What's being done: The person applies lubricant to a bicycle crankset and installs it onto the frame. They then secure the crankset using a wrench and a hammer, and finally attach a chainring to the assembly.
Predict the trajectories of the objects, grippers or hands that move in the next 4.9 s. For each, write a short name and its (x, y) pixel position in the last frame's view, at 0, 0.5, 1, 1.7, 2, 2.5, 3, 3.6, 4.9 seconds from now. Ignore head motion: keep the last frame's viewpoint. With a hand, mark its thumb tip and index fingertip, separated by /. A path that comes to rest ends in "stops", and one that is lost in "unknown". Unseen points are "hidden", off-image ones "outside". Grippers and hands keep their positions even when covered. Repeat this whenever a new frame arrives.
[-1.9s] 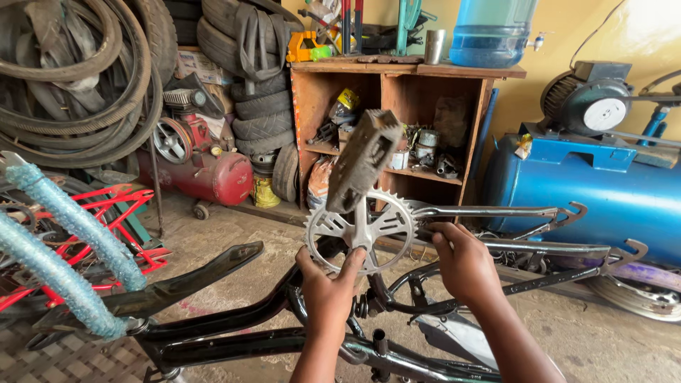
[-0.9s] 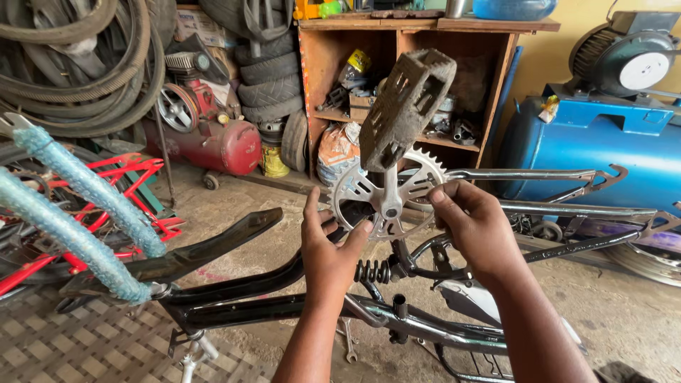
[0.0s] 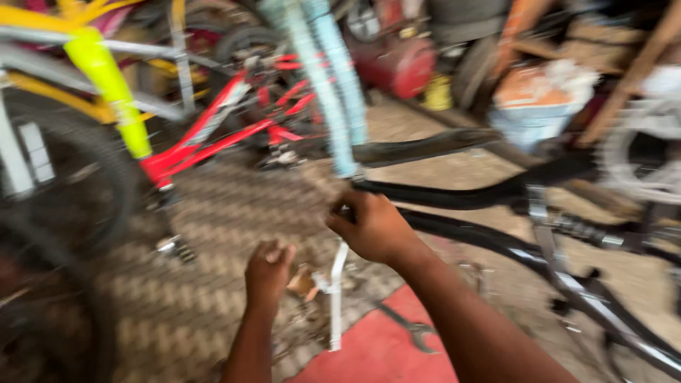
silver crankset with chainring and pedal: (649, 149) (649, 149) (649, 149) (649, 149) (649, 149) (649, 149) (649, 149) (649, 149) outside
small metal cotter pin: hidden hidden hidden hidden (487, 162) hidden hidden outside hidden
left hand: (296, 246)/(282, 244) (300, 340)/(295, 335) (281, 304)/(275, 290) (339, 226)/(338, 230) (473, 145)/(467, 156) outside outside outside (625, 146)/(621, 140)
right hand: (332, 219)/(339, 213) (301, 233)/(308, 225) (314, 264)/(317, 253) (363, 192)/(372, 183) (521, 157)/(513, 177) outside outside outside outside

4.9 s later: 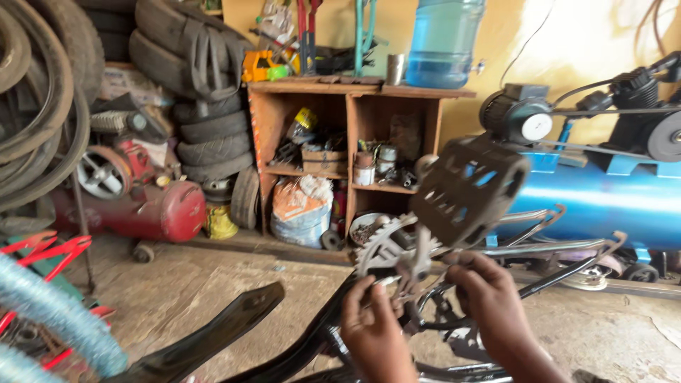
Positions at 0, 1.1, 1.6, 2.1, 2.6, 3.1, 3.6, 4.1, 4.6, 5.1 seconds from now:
silver crankset with chainring and pedal: (410, 251) (446, 249) (429, 255) (427, 254) (429, 254) (438, 256) (436, 257) (446, 265) (465, 273) (457, 268)
small metal cotter pin: hidden hidden hidden (437, 271) hidden hidden hidden hidden hidden (521, 323)
left hand: (381, 284)/(375, 276) (447, 272)/(445, 281) (426, 282)/(404, 263) (421, 278)/(408, 257) (423, 277)/(411, 255) (433, 277)/(419, 255) (429, 279)/(417, 258) (431, 280)/(410, 244) (469, 303)/(472, 317) (540, 326)/(540, 340)
right hand: (456, 269)/(448, 262) (464, 293)/(450, 276) (464, 262)/(458, 257) (451, 264)/(450, 263) (446, 261)/(437, 260) (448, 271)/(440, 256) (452, 277)/(442, 267) (442, 337)/(431, 333) (482, 277)/(473, 275) (582, 349)/(570, 345)

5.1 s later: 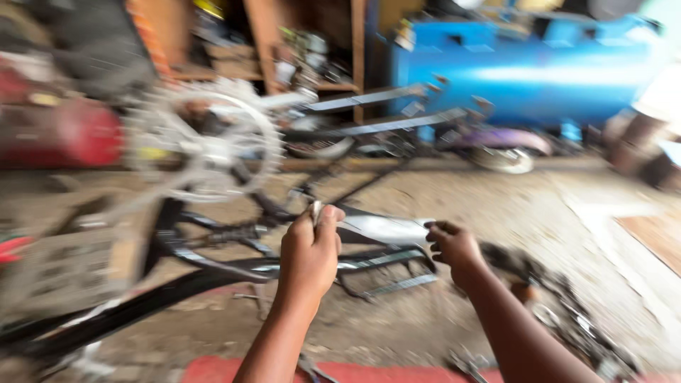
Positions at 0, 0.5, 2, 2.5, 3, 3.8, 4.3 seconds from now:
metal claw hammer: hidden (600, 374) (658, 369) (597, 193) (315, 126) (288, 187) (270, 195)
small metal cotter pin: (316, 211) (437, 251) (508, 273) (348, 220) hidden hidden hidden
left hand: (329, 211)/(339, 224) (444, 253)/(434, 264) (520, 277)/(508, 277) (363, 217)/(354, 222) (183, 196)/(192, 203) (187, 148)/(133, 131) (186, 149)/(133, 127)
right hand: (433, 230)/(426, 228) (507, 348)/(511, 346) (625, 382)/outside (574, 202)/(557, 204) (335, 106)/(327, 129) (294, 180)/(292, 178) (273, 195)/(281, 182)

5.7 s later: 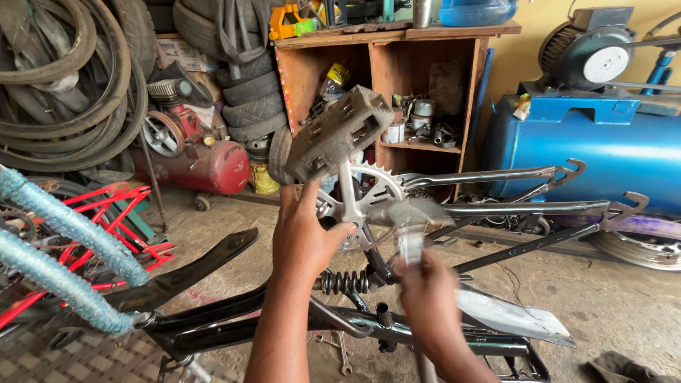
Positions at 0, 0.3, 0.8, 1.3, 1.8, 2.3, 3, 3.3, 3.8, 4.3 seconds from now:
silver crankset with chainring and pedal: (353, 206) (351, 209) (347, 209) (344, 209) (353, 210) (350, 215) (354, 208) (352, 223) (361, 213) (358, 200)
metal claw hammer: (413, 266) (427, 263) (429, 244) (419, 243) (427, 254) (403, 189) (421, 277) (412, 287) (413, 288) (417, 290)
left hand: (352, 232)/(317, 176) (351, 231)/(307, 170) (347, 230)/(294, 180) (339, 224)/(294, 190) (325, 224)/(296, 212) (321, 220)/(308, 218) (342, 239)/(326, 257) (247, 262)/(240, 267) (256, 261)/(222, 236) (316, 277)/(308, 267)
right hand: (405, 254)/(405, 251) (410, 255)/(413, 251) (405, 237)/(411, 221) (401, 239)/(407, 216) (406, 243)/(416, 241) (381, 188)/(397, 205) (411, 236)/(406, 249) (419, 238)/(408, 259) (440, 238)/(422, 255) (434, 237)/(420, 256)

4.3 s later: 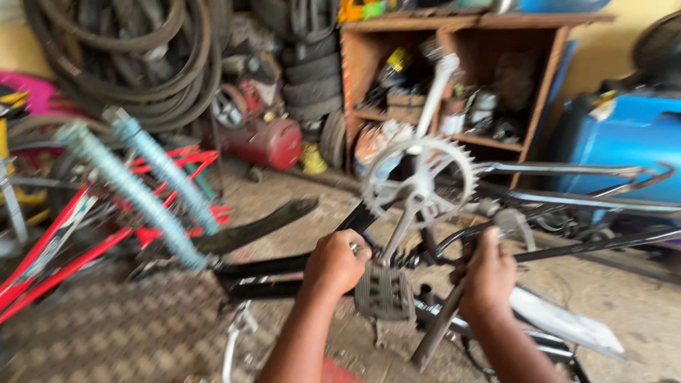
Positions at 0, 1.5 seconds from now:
left hand: (369, 250)/(361, 241) (398, 210)/(399, 207)
right hand: (493, 227)/(475, 244) (459, 228)/(448, 245)

